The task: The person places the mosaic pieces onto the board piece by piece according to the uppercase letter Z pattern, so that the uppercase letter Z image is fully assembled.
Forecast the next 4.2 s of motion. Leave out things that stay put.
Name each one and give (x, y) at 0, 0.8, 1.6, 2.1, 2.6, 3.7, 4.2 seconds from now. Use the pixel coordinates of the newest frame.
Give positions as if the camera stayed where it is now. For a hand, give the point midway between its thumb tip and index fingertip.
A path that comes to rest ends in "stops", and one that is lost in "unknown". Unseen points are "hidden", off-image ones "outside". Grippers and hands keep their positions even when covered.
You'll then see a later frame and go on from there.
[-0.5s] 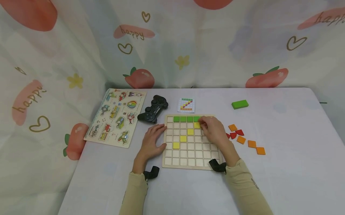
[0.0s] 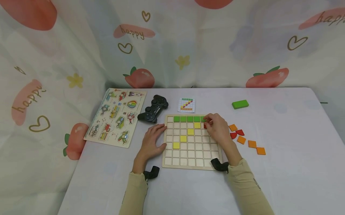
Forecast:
red quarter-circle mosaic piece: (229, 136) (229, 136) (229, 136) (229, 136) hidden (227, 129) (219, 126)
right hand: (211, 121) (209, 126) (209, 126) (210, 125) (210, 123) (229, 131) (223, 127)

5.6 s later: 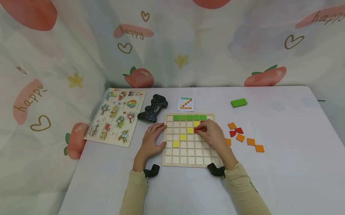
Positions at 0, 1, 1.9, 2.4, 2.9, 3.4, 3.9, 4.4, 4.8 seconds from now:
red quarter-circle mosaic piece: (239, 131) (238, 129) (234, 128) (194, 134) (191, 136) stops
red quarter-circle mosaic piece: (233, 134) (233, 134) (233, 134) (233, 134) (233, 134) (233, 134) (229, 132) (225, 131) (223, 128)
right hand: (203, 130) (240, 127) (239, 129) (200, 133) (196, 138) (195, 137) (223, 126) (231, 129) (228, 128)

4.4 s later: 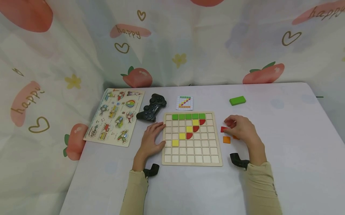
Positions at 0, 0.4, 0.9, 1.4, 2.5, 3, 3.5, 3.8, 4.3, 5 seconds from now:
red quarter-circle mosaic piece: (224, 129) (222, 126) (220, 126) (204, 124) (182, 143) stops
orange square mosaic piece: (231, 123) (231, 123) (231, 123) (231, 123) (231, 123) (231, 123) (224, 123) (209, 128) (176, 149) (175, 151)
right hand: (230, 127) (227, 126) (225, 127) (209, 125) (198, 133) (236, 122) (228, 123) (213, 128) (181, 150) (187, 145)

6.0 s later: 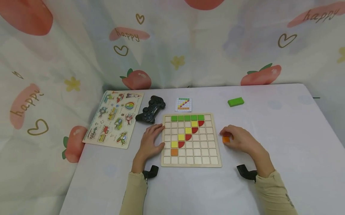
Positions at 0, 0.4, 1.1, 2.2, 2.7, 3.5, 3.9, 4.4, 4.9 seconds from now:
orange square mosaic piece: (226, 140) (211, 139) (183, 152) stops
orange square mosaic piece: (235, 137) (235, 137) (235, 137) (235, 136) (219, 135) (189, 151) stops
right hand: (228, 139) (214, 140) (186, 153) (241, 137) (225, 137) (195, 153) (195, 152) (198, 150) (232, 133)

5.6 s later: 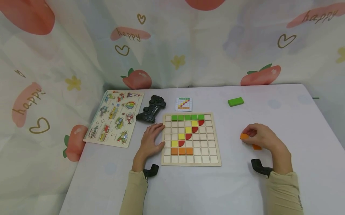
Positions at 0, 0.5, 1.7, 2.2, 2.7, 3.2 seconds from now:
orange square mosaic piece: (244, 137) (205, 143) (197, 151) stops
orange square mosaic piece: (257, 147) (257, 147) hidden (256, 145) (249, 135) (224, 138)
right hand: (247, 138) (211, 145) (235, 135) (259, 141) (252, 136) (229, 140)

